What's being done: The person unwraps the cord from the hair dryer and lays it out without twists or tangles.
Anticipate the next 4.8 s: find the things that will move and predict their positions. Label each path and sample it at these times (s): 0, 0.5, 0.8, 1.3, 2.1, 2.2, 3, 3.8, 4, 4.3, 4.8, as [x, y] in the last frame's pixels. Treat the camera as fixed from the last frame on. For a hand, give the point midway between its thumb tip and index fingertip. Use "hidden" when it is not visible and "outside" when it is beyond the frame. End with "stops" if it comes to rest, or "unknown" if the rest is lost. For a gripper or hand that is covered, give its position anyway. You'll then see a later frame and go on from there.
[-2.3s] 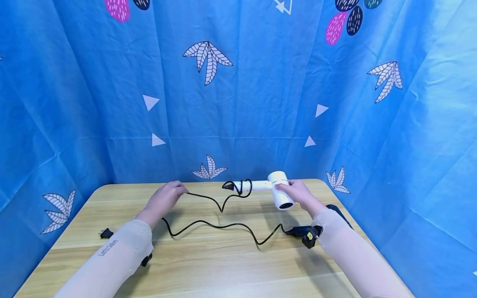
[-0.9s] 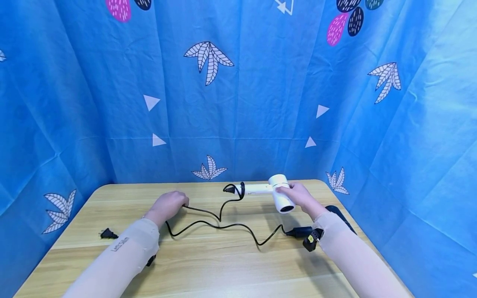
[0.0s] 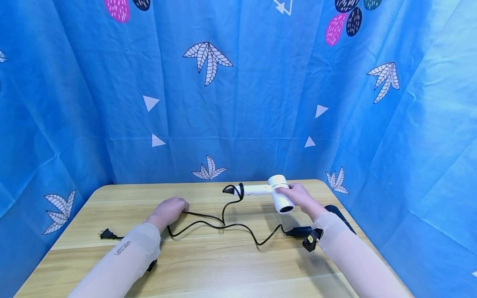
black power cord of the white hair dryer: [223, 222] [223, 222] [222, 222] [222, 221] [222, 221] [222, 221] [222, 218] [233, 202] [232, 202] [233, 202] [231, 197]
left hand: [177, 214] [175, 213] [176, 213] [192, 211] [208, 207] [209, 207] [225, 203] [231, 204] [231, 204] [231, 205] [228, 201]

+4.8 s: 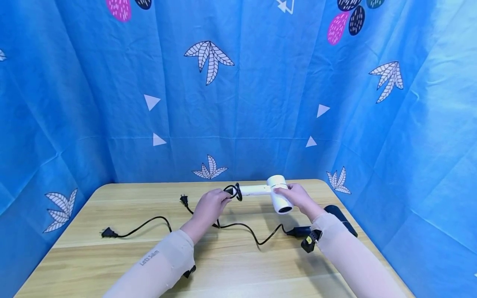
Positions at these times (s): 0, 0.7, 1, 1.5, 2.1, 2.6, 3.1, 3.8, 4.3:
black power cord of the white hair dryer: [232, 197] [227, 189] [225, 188] [224, 191] [226, 199] [229, 201] [231, 201] [228, 194] [224, 185]
left hand: [228, 200] [222, 193] [219, 192] [218, 195] [220, 203] [223, 206] [224, 206] [220, 198] [217, 188]

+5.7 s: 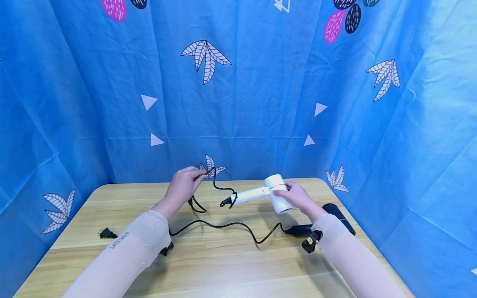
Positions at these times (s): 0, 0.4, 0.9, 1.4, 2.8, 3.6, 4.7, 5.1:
white hair dryer: [271, 190] [272, 189] [274, 187] [274, 184] [278, 185] [282, 191] [293, 194] [298, 193]
black power cord of the white hair dryer: [214, 170] [212, 174] [210, 184] [211, 191] [205, 185] [194, 174] [177, 177] [173, 180]
left hand: [203, 176] [201, 180] [198, 189] [199, 196] [189, 191] [176, 181] [154, 183] [146, 184]
right hand: [273, 189] [275, 187] [276, 186] [277, 183] [281, 184] [284, 190] [295, 192] [300, 192]

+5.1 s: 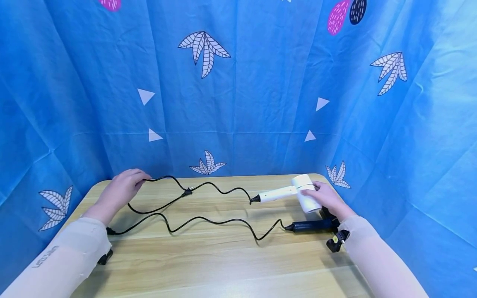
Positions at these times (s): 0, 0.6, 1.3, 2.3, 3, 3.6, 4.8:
white hair dryer: [299, 190] [305, 189] [310, 188] [311, 189] [310, 191] [307, 193] [300, 197]
black power cord of the white hair dryer: [171, 177] [162, 182] [157, 187] [156, 199] [163, 211] [170, 210] [172, 208]
left hand: [143, 181] [129, 183] [116, 186] [112, 199] [121, 209] [127, 213] [135, 209]
right hand: [301, 189] [308, 188] [313, 187] [314, 189] [313, 191] [309, 193] [302, 198]

